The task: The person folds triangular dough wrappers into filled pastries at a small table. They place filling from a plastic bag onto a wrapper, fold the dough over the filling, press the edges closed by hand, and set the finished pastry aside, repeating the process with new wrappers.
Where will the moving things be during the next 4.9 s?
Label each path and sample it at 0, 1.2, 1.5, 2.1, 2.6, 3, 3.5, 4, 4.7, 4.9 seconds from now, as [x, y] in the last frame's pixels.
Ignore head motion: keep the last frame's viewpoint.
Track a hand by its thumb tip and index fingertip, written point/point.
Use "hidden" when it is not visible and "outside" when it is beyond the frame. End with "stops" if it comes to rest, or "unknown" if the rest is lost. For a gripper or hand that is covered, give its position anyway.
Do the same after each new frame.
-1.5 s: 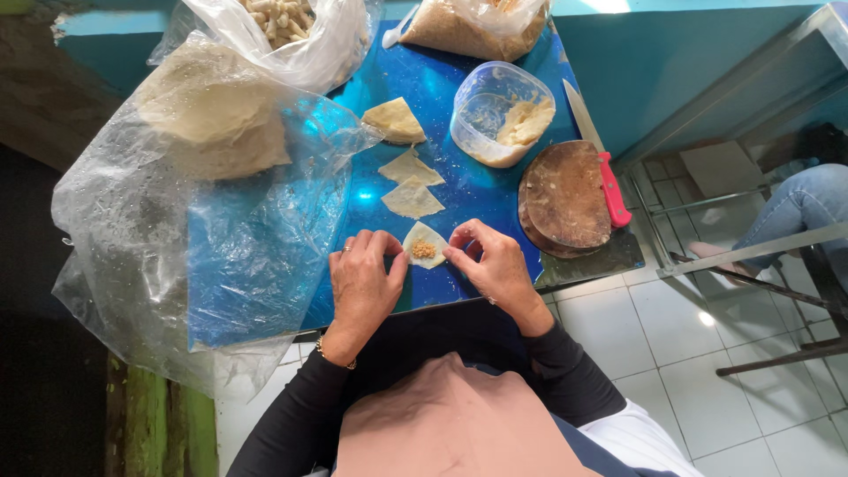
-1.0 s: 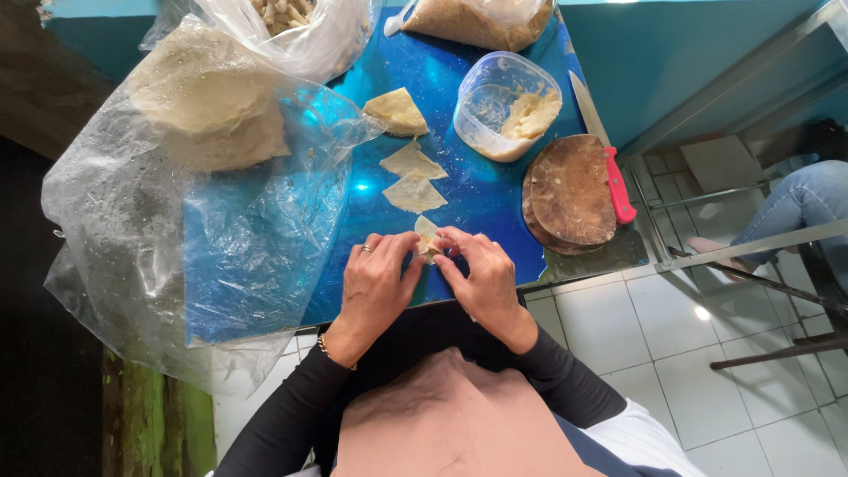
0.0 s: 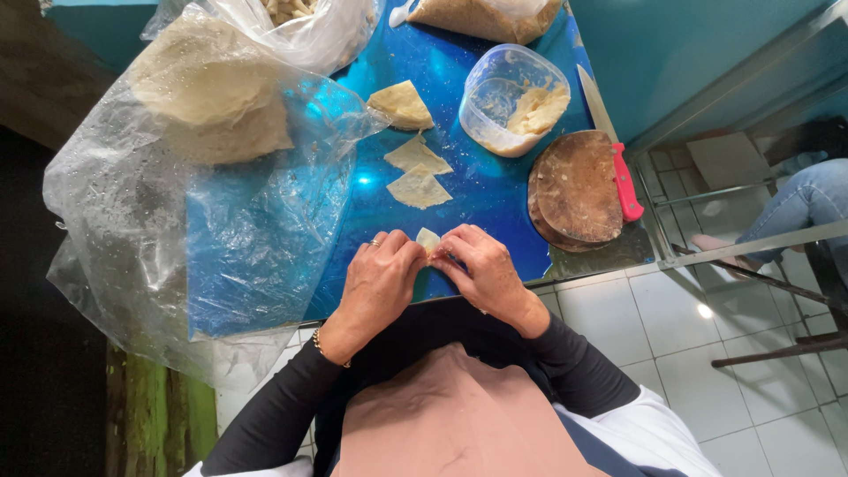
triangular dough wrapper with filling: [428, 244] [390, 236] [391, 235] [377, 231] [381, 229] [382, 227] hidden hidden hidden hidden
triangular dough wrapper: [419, 188] [419, 188] [419, 188] [419, 188] [419, 188] [419, 188] [419, 188] [259, 175] [311, 214] [279, 225]
left hand: [422, 261]/[418, 260] [385, 259]/[385, 248] [384, 245]/[384, 244] [376, 248]/[370, 241] [373, 237]/[370, 232] [374, 230]/[374, 222] [374, 199]/[361, 199] outside [368, 242]/[370, 238] [360, 254]/[364, 247]
right hand: [435, 261]/[441, 255] [397, 245]/[398, 237] [400, 245]/[406, 236] [384, 238]/[386, 233] [387, 233]/[392, 229] [385, 234]/[383, 220] [425, 202]/[418, 181] [392, 220]/[391, 203] [424, 232]/[411, 224] [471, 179]/[456, 153]

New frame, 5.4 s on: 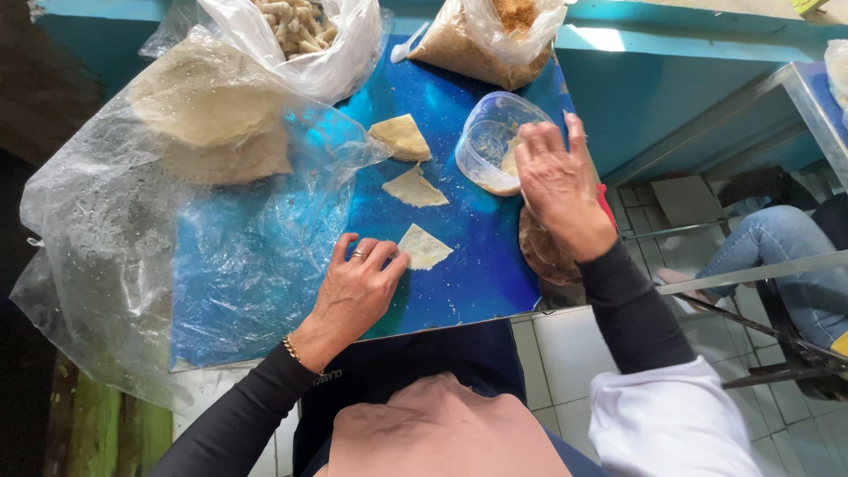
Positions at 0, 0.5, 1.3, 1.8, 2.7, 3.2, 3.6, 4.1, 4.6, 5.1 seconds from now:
small cream plastic spoon: hidden hidden hidden hidden [461, 189] [425, 217] [419, 228] [463, 177] hidden hidden
left hand: [391, 270]/[400, 261] [402, 274]/[412, 261] [407, 311]/[420, 288] [400, 310]/[413, 291] [384, 276]/[391, 257] [399, 262]/[412, 231] [399, 264]/[415, 235] [377, 255]/[379, 238] [395, 269]/[391, 259] [389, 251]/[380, 243]
right hand: [526, 175]/[522, 159] [466, 233]/[431, 221] [527, 19]/[532, 22] [537, 28]/[530, 23] [510, 160]/[498, 158] [463, 210]/[446, 198] [460, 223]/[447, 217] [518, 157]/[506, 150] outside [441, 234]/[448, 227]

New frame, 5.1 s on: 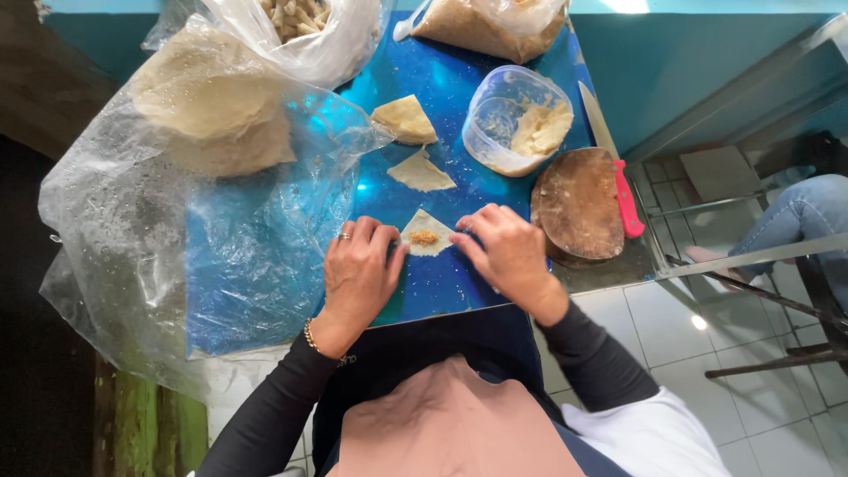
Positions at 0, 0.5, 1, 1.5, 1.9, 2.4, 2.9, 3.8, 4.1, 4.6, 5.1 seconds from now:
triangular dough wrapper: [425, 235] [413, 232] [411, 229] [411, 222] [406, 222] [405, 219] [405, 215] [404, 213] [398, 209] [381, 206] hidden
left hand: [404, 247]/[394, 241] [398, 237]/[387, 230] [410, 255]/[411, 242] [400, 235]/[404, 232] [400, 225]/[394, 219] [406, 231]/[402, 228] [404, 227]/[403, 218] [401, 213]/[399, 209] [402, 209]/[398, 202] [390, 188]/[392, 204] [360, 190]/[374, 212]
right hand: [453, 231]/[460, 224] [432, 234]/[439, 223] [427, 256]/[425, 232] [421, 236]/[426, 230] [415, 231]/[414, 223] [417, 225]/[418, 217] [412, 218]/[415, 213] [412, 214]/[413, 207] [411, 211]/[411, 203] [402, 206]/[394, 188] unknown

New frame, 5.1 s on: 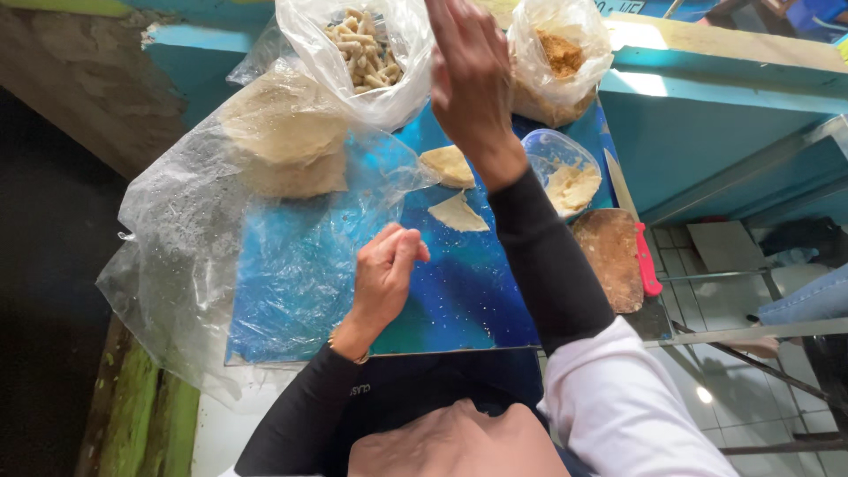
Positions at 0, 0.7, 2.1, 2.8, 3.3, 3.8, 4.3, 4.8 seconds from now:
triangular dough wrapper: [457, 213] [457, 213] [471, 280] [462, 285] stops
left hand: [415, 232]/[422, 254] [290, 140]/[282, 106] [441, 295]/[443, 254] [436, 296]/[438, 282] [439, 292]/[440, 281] [439, 292]/[439, 284] [437, 289]/[438, 283] [432, 315]/[431, 304]

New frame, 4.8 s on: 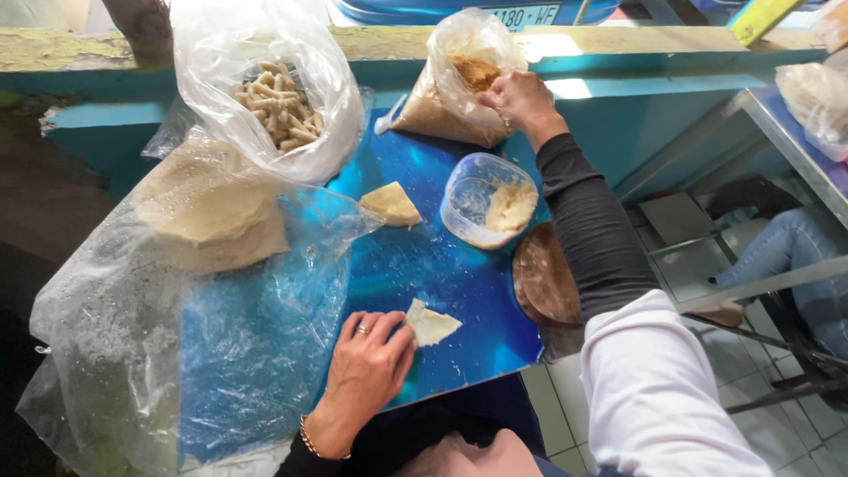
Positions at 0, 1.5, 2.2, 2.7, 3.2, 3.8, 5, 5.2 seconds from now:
triangular dough wrapper: [429, 323] [429, 323] [429, 323] [429, 323] [429, 323] [429, 323] [413, 316] [412, 312]
small cream plastic spoon: hidden [433, 288] [438, 291] [500, 132] hidden hidden hidden hidden
left hand: [411, 344]/[407, 333] [400, 315]/[409, 297] [409, 327]/[415, 310] [409, 335]/[411, 315] [394, 335]/[390, 324] [393, 318]/[380, 314] [405, 329]/[409, 319] [403, 322]/[402, 318]
right hand: [482, 92]/[493, 88] [463, 271]/[463, 268] [467, 275]/[467, 272] [546, 130]/[536, 140] [484, 121]/[479, 117] [438, 305]/[444, 298] [421, 332]/[416, 311] [418, 327]/[412, 311]

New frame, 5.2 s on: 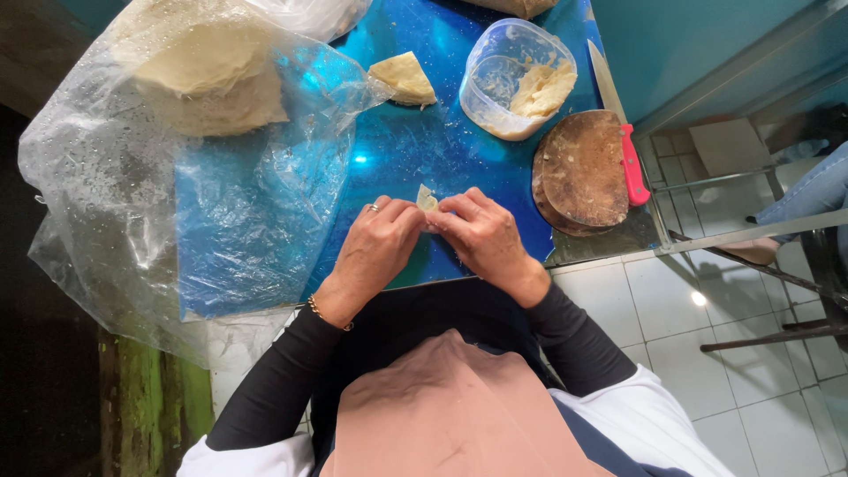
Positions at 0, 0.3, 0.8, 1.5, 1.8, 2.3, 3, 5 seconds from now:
left hand: [418, 227]/[418, 223] [421, 231]/[418, 223] [416, 207]/[418, 207] [425, 212]/[421, 211] [425, 205]/[413, 196] [425, 207]/[422, 206] [420, 199]/[418, 199] [388, 192]/[381, 172]
right hand: [434, 233]/[428, 215] [442, 231]/[427, 213] [432, 217]/[433, 205] [433, 210]/[440, 201] [437, 219]/[432, 207] [436, 212]/[435, 199] [435, 205]/[438, 198] outside

